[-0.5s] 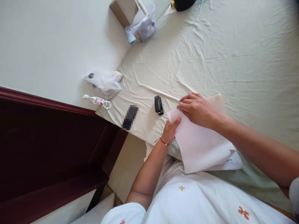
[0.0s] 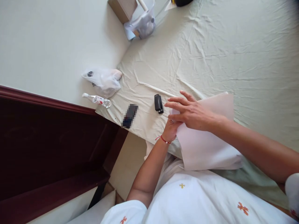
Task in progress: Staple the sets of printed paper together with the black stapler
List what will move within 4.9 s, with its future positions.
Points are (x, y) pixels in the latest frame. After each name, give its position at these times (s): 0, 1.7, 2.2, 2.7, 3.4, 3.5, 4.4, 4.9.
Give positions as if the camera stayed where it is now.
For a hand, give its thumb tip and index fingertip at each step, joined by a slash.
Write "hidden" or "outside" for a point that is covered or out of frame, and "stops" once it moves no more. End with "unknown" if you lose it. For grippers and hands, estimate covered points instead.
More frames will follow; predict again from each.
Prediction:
stack of white printed paper: (206, 134) (198, 129) (200, 131) (202, 132) (204, 131) (204, 130) stops
left hand: (186, 121)/(182, 111) (169, 114)/(167, 107) (172, 110)/(169, 98) (185, 99)/(185, 102) (179, 102)/(177, 101) (175, 105)/(170, 100) (178, 110)/(178, 110) (179, 109)/(181, 111)
right hand: (177, 117)/(169, 120) (211, 122)/(212, 130) unknown

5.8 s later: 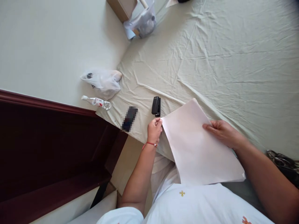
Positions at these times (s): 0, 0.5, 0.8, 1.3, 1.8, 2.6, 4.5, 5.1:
stack of white printed paper: (199, 146) (198, 145) (196, 143) (197, 140) (197, 142) (197, 139) (208, 123) (201, 119)
black stapler: (156, 106) (159, 107) (163, 106) stops
left hand: (163, 119)/(162, 120) (159, 106)/(153, 101) (164, 105)/(159, 98) (164, 105)/(159, 97) (164, 105)/(159, 97) (165, 104)/(159, 97) (176, 127)/(183, 125) (174, 127)/(178, 126)
right hand: (201, 127)/(202, 134) (200, 128)/(201, 134) (196, 126)/(198, 131) (196, 123)/(198, 128) (196, 124)/(198, 129) (197, 120)/(198, 124) (222, 122)/(218, 126) (217, 124)/(215, 123)

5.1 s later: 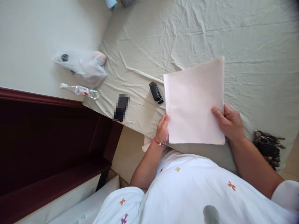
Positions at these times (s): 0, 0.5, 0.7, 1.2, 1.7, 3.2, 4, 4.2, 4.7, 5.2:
stack of white printed paper: (195, 104) (196, 103) (197, 102) (197, 101) (196, 102) (192, 111) (191, 112) stops
right hand: (212, 109)/(210, 107) (214, 107)/(212, 111) (216, 107)/(214, 112) (219, 106)/(221, 117) (218, 106)/(219, 115) (214, 109)/(214, 116) (214, 109)/(213, 113) (212, 110)/(211, 115) stops

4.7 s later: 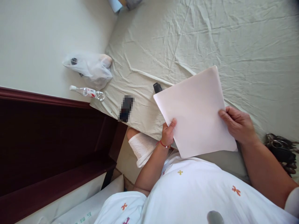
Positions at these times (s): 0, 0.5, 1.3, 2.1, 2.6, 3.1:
left hand: (174, 119)/(177, 116) (174, 119)/(177, 117) (167, 115)/(173, 113) (167, 116)/(171, 114) (171, 115)/(172, 119) (176, 122)/(175, 128)

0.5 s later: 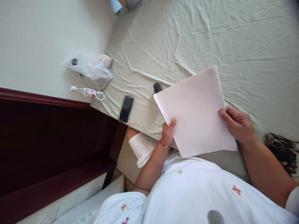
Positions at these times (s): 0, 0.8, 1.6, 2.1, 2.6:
left hand: (174, 119)/(177, 116) (167, 115)/(172, 113) (166, 116)/(171, 114) (170, 115)/(172, 119) (176, 122)/(174, 128)

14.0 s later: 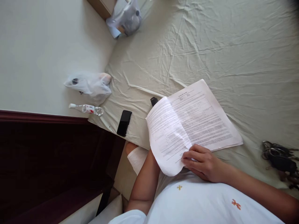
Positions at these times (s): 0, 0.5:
stack of white printed paper: (194, 123) (199, 118)
right hand: (188, 165)/(182, 164) (223, 137)/(229, 133)

